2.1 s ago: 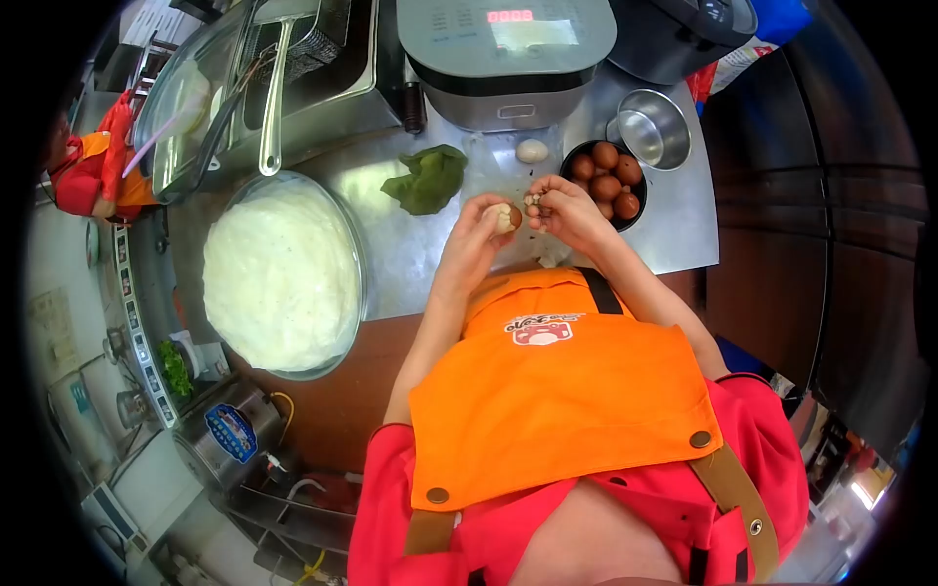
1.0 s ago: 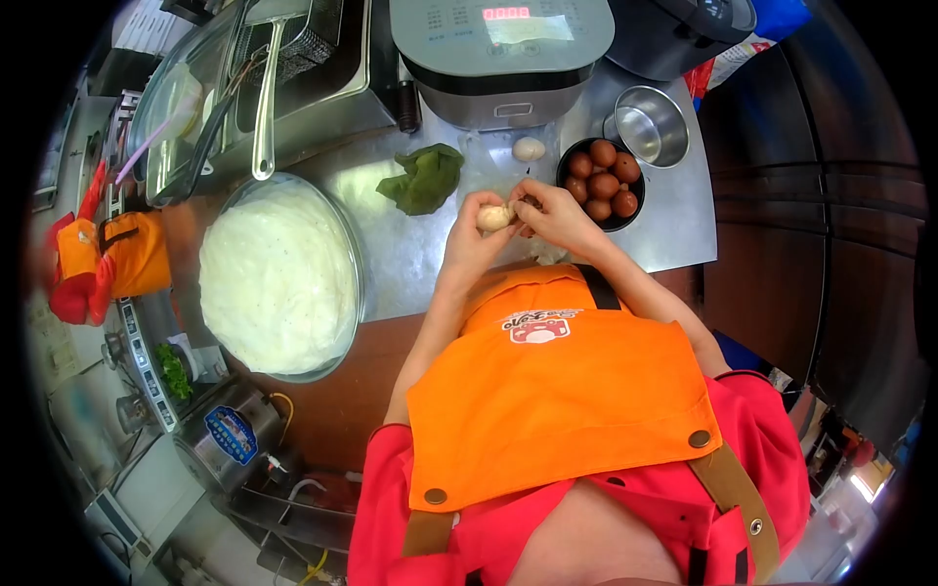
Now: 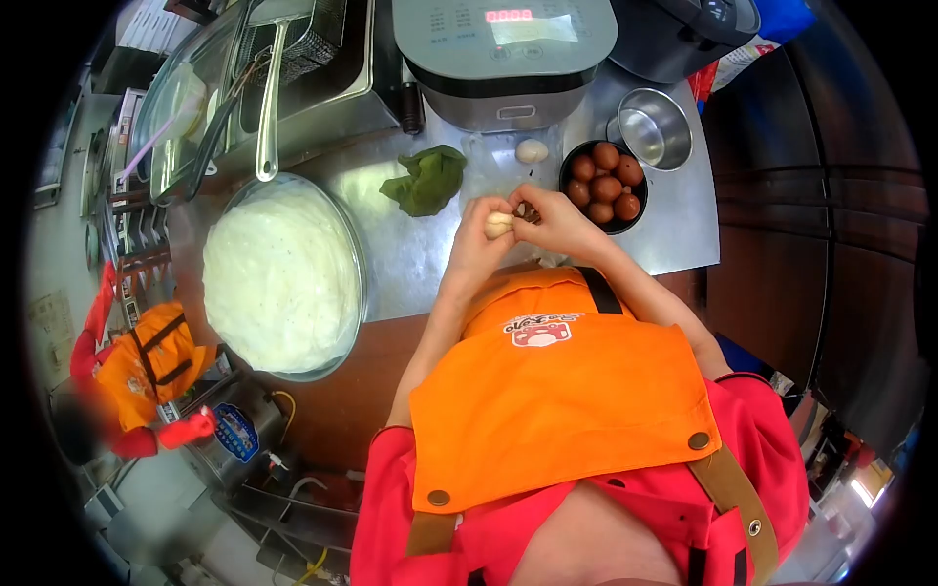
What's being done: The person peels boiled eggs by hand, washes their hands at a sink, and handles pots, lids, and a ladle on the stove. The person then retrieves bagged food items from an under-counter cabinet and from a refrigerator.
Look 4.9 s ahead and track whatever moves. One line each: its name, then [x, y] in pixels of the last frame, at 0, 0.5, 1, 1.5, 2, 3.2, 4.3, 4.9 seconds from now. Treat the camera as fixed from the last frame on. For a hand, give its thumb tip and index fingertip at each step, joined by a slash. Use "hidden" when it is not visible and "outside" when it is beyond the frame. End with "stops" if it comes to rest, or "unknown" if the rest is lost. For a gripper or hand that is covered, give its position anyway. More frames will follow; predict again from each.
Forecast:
pale peeled boiled egg: [498, 224] [483, 217] [463, 215] [585, 142] [655, 127] stops
brown boiled egg: hidden hidden hidden hidden hidden [638, 203] [536, 200] [513, 215]
left hand: [513, 231]/[503, 208] [448, 202]/[483, 197] [424, 205]/[470, 197] [569, 107]/[603, 128] [634, 86]/[643, 106] [616, 205]/[619, 189] [507, 227]/[483, 206] [520, 230]/[502, 201]
right hand: [518, 222]/[514, 207] [529, 212]/[522, 201] [528, 228]/[512, 215] [543, 249]/[542, 247] [565, 229]/[551, 227] [633, 219]/[638, 188] [545, 203]/[536, 178] [530, 220]/[514, 188]

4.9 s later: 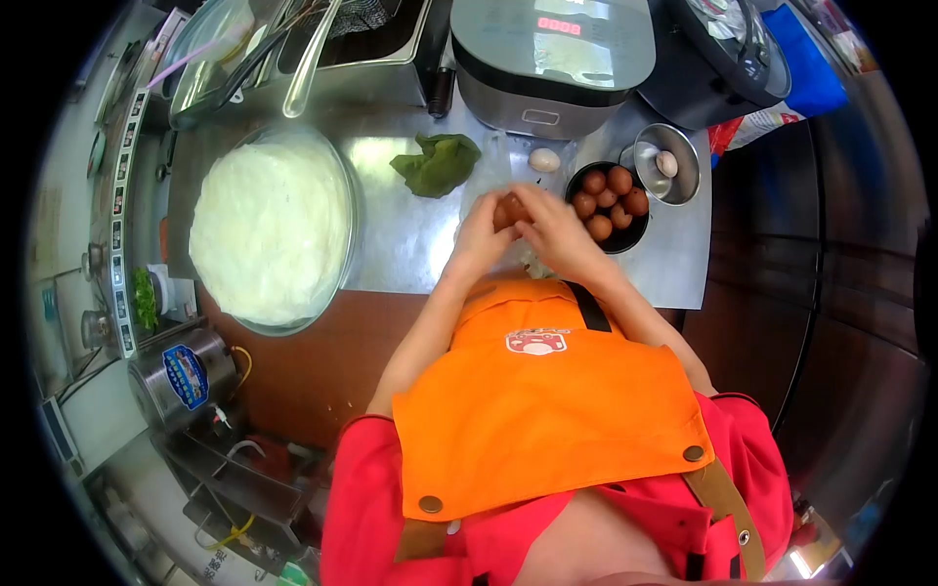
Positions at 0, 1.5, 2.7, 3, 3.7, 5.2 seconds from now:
brown boiled egg: [501, 215] [502, 207] [494, 206] [488, 207] [485, 202] [485, 184]
brown boiled egg: [517, 208] [553, 179] [560, 180] [548, 187] [536, 191] [505, 222]
left hand: [518, 228]/[508, 196] [483, 195]/[509, 193] [485, 214]/[490, 188] [481, 208]/[490, 188] [472, 198]/[484, 181] [510, 241]/[517, 205]
right hand: [532, 217]/[525, 182] [557, 192]/[563, 156] [558, 200]/[568, 157] [541, 205]/[546, 171] [553, 185]/[534, 183] [527, 218]/[523, 211]

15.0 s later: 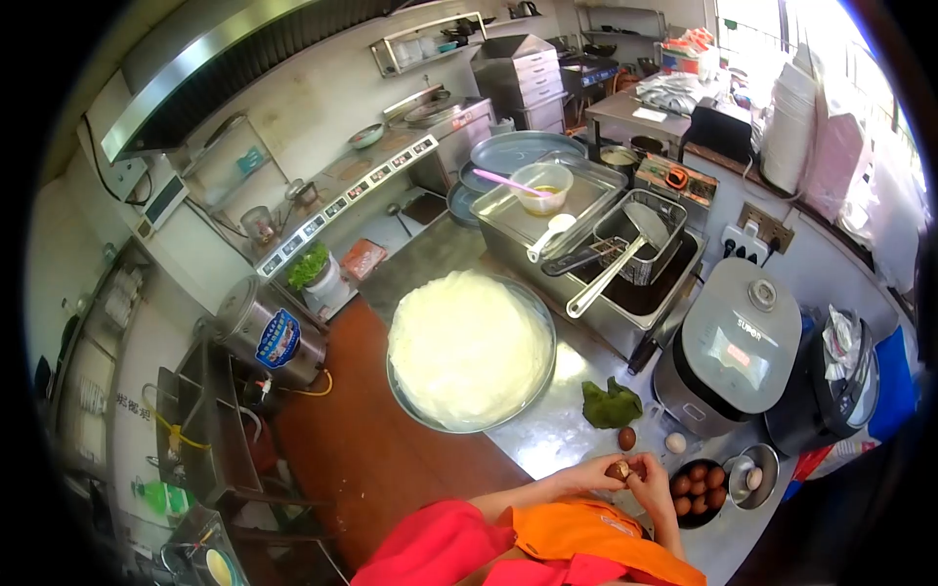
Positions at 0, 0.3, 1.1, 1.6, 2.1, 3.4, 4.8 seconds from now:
brown boiled egg: [619, 470] [617, 468] [627, 463] [628, 472] [627, 473] [630, 452] [641, 457]
left hand: [622, 487]/[636, 464] [622, 482]/[636, 456] [631, 478]/[641, 455] [627, 485]/[641, 457] [629, 486]/[642, 461] [629, 467]/[650, 456] [634, 471]/[643, 462]
right hand: [631, 473]/[632, 464] [631, 468]/[630, 462] [642, 467]/[640, 464] [636, 474]/[642, 466] [642, 478]/[640, 469] [637, 454]/[644, 449] [666, 456]/[663, 461]

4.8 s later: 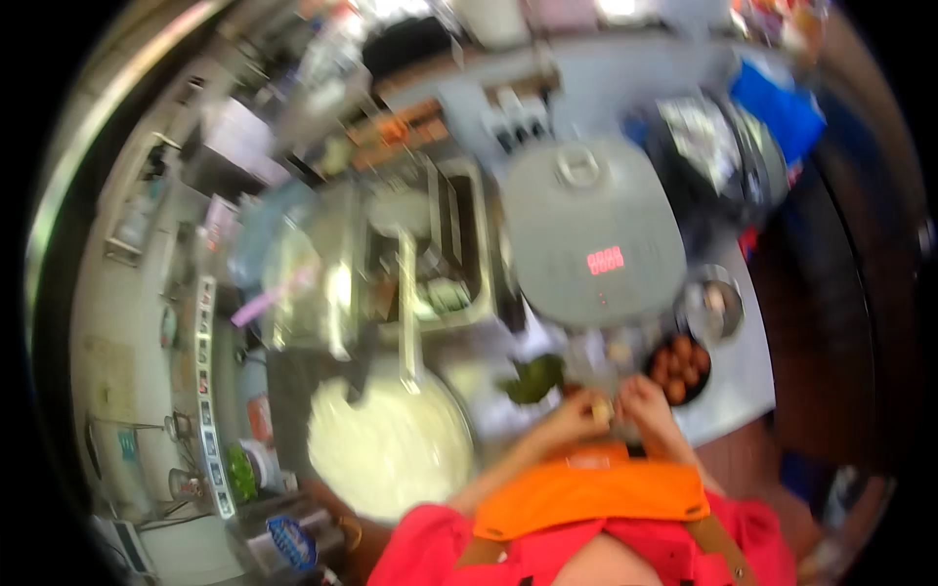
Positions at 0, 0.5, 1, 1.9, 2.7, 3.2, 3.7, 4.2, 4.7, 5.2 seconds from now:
brown boiled egg: [601, 410] [598, 432] [602, 432] [599, 428] [597, 433] stops
left hand: [606, 424]/[607, 406] [611, 442]/[607, 409] stops
right hand: [621, 395]/[623, 398] [612, 433]/[607, 420] [617, 428]/[615, 419] [612, 430]/[608, 415] [614, 432]/[610, 422] [614, 431]/[609, 421] [619, 424]/[614, 417] [615, 434]/[613, 424] [614, 442]/[612, 429] [617, 430]/[617, 419]

